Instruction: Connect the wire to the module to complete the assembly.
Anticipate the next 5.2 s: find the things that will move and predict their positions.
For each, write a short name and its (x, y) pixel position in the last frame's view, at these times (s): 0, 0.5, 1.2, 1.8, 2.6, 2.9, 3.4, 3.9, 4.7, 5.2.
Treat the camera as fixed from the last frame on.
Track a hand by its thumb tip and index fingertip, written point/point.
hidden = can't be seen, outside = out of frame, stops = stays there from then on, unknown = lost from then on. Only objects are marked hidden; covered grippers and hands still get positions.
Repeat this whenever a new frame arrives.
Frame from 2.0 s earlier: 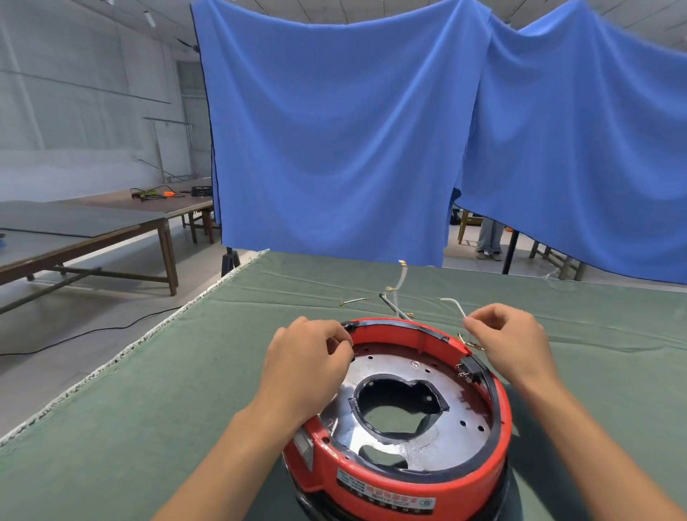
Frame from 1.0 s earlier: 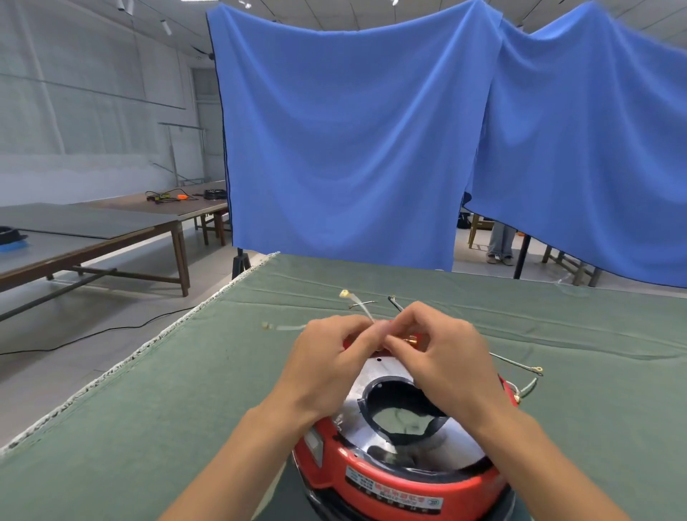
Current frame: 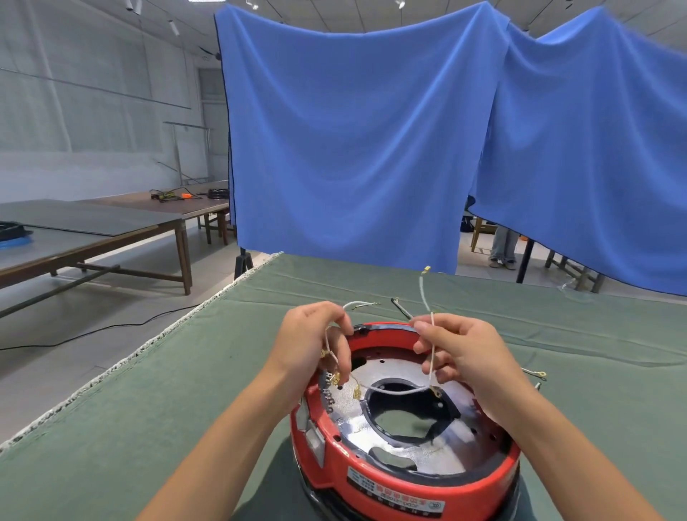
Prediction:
white wire harness with brass terminals: (381, 390) (375, 398) (370, 411) (365, 414) (388, 402) (365, 386) (387, 378) (376, 414) (373, 414) (377, 423)
left hand: (342, 316)/(351, 335) (356, 308)/(374, 320) (371, 310)/(380, 317) (380, 317)/(388, 326) (355, 332)/(367, 343) (365, 319)/(381, 319) (360, 325)/(369, 323) (339, 333)/(348, 329) (326, 346)/(342, 332) (334, 352)/(341, 355)
right hand: (414, 323)/(409, 329) (399, 329)/(393, 345) (386, 347)/(407, 371) (383, 348)/(394, 373) (435, 317)/(454, 345) (363, 366)/(360, 358) (379, 360)/(385, 374) (364, 383)/(367, 397) (361, 361)/(369, 366) (357, 367)/(362, 358)

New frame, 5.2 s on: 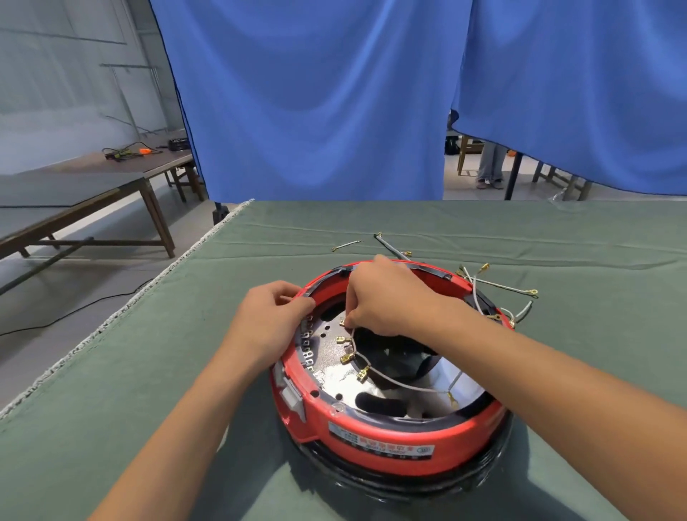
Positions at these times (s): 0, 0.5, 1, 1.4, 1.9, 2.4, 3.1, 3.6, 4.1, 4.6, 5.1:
white wire harness with brass terminals: (365, 365) (337, 374) (330, 373) (328, 371) (327, 368) (323, 370) (325, 370) stops
right hand: (338, 313)/(343, 302) (325, 326)/(328, 330) (321, 335)/(320, 337) (318, 327)/(320, 331) (318, 328)/(319, 329) (308, 333)/(316, 333) (320, 334)/(319, 328) (313, 334)/(322, 334) (328, 324)/(331, 324) (325, 337)/(326, 340) (323, 334)/(324, 338)

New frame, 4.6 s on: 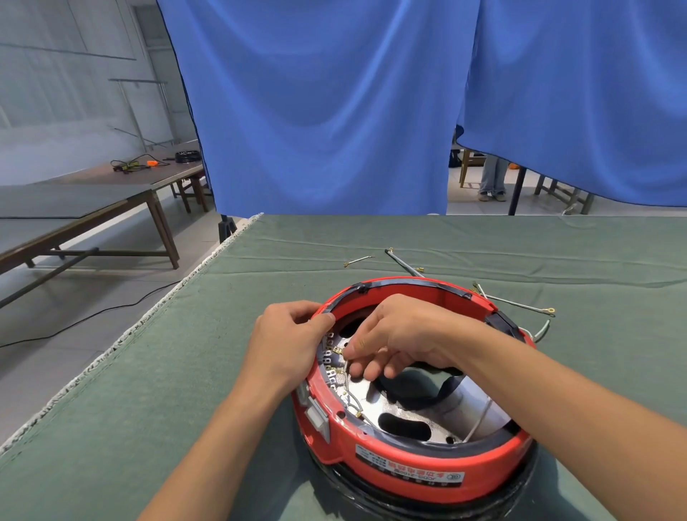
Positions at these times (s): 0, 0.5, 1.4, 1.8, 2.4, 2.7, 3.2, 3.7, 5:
white wire harness with brass terminals: (349, 392) (348, 390) (355, 396) (354, 394) (353, 395) (355, 395) (357, 394) (363, 394) (364, 389)
left hand: (332, 312)/(344, 317) (333, 311)/(347, 314) (333, 308)/(350, 299) (333, 309)/(348, 297) (330, 303)/(339, 321) (324, 308)/(325, 329) (319, 304)/(319, 334) (327, 303)/(304, 346) (338, 305)/(338, 322)
right hand: (344, 357)/(345, 361) (342, 354)/(343, 359) (339, 349)/(339, 353) (340, 348)/(339, 353) (336, 347)/(336, 353) (338, 350)/(336, 355) (340, 345)/(337, 352) (333, 343)/(338, 354) (338, 342)/(341, 345)

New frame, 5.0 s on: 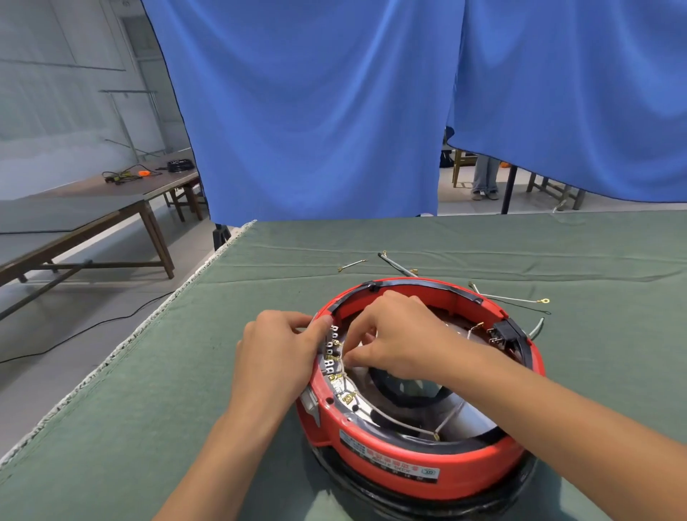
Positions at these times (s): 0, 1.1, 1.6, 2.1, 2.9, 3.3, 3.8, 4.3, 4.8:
white wire harness with brass terminals: (360, 395) (376, 389) (371, 393) (371, 394) (373, 397) (376, 396) (372, 392) stops
left hand: (331, 312)/(332, 328) (327, 313)/(330, 334) (326, 313)/(328, 333) (325, 313)/(325, 336) (325, 308)/(328, 333) (327, 309)/(327, 331) (327, 308)/(326, 333) (326, 307)/(325, 331) (323, 308)/(297, 341)
right hand: (332, 349)/(335, 351) (329, 352)/(332, 347) (331, 346)/(328, 344) (332, 342)/(329, 343) (330, 341)/(331, 343) (351, 349)/(359, 371) (340, 354)/(345, 362) (337, 358)/(355, 361) (334, 356)/(352, 361)

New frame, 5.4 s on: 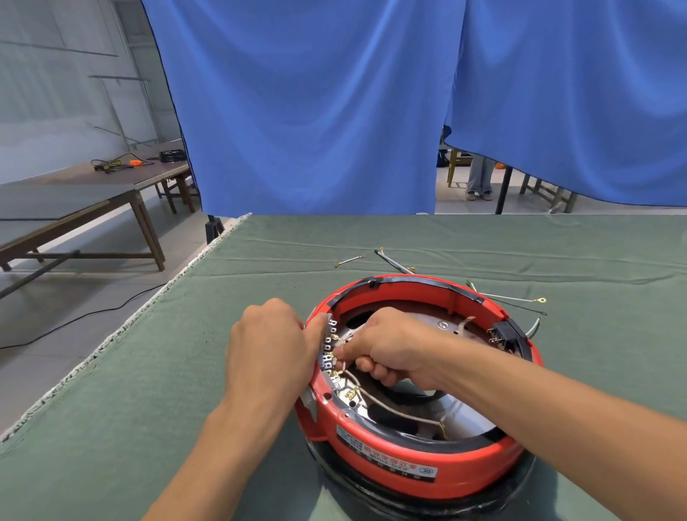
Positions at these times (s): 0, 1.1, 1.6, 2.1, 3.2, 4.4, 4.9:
white wire harness with brass terminals: (365, 392) (371, 382) (379, 372) (383, 375) (372, 385) (370, 395) (360, 392)
round red and black cooker base: (416, 394) (422, 387) (429, 386) (429, 387) (429, 387) (428, 389) (426, 392)
left hand: (330, 305)/(296, 342) (327, 291)/(307, 338) (328, 306)/(306, 331) (329, 301)/(307, 336) (328, 302)/(302, 352) stops
right hand: (331, 353)/(343, 365) (338, 361)/(348, 372) (349, 354)/(353, 358) (353, 350)/(351, 353) (343, 356)/(352, 365) (344, 360)/(351, 372) (340, 361)/(352, 372)

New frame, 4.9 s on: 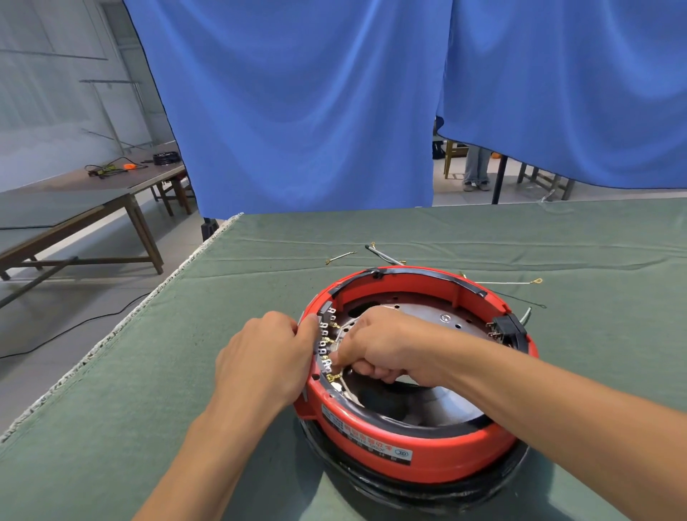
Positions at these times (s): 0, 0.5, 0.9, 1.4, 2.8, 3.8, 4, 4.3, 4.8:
white wire harness with brass terminals: (348, 389) (349, 387) (347, 384) (342, 375) (337, 370) (333, 361) (331, 361) (330, 359) (326, 356)
round red and black cooker base: (414, 387) (414, 385) (415, 384) (414, 383) (407, 370) (400, 362) stops
left hand: (314, 304)/(285, 353) (316, 305)/(288, 357) (314, 304)/(289, 357) (315, 302)/(287, 355) (312, 310)/(284, 352) (304, 298)/(282, 335) (304, 297)/(282, 335) (304, 298)/(282, 337) (304, 298)/(282, 344)
right hand: (327, 358)/(338, 369) (331, 354)/(341, 359) (329, 357)/(343, 360) (322, 352)/(344, 355) (328, 350)/(325, 352) (313, 343)/(325, 345) (312, 340)/(324, 344) stops

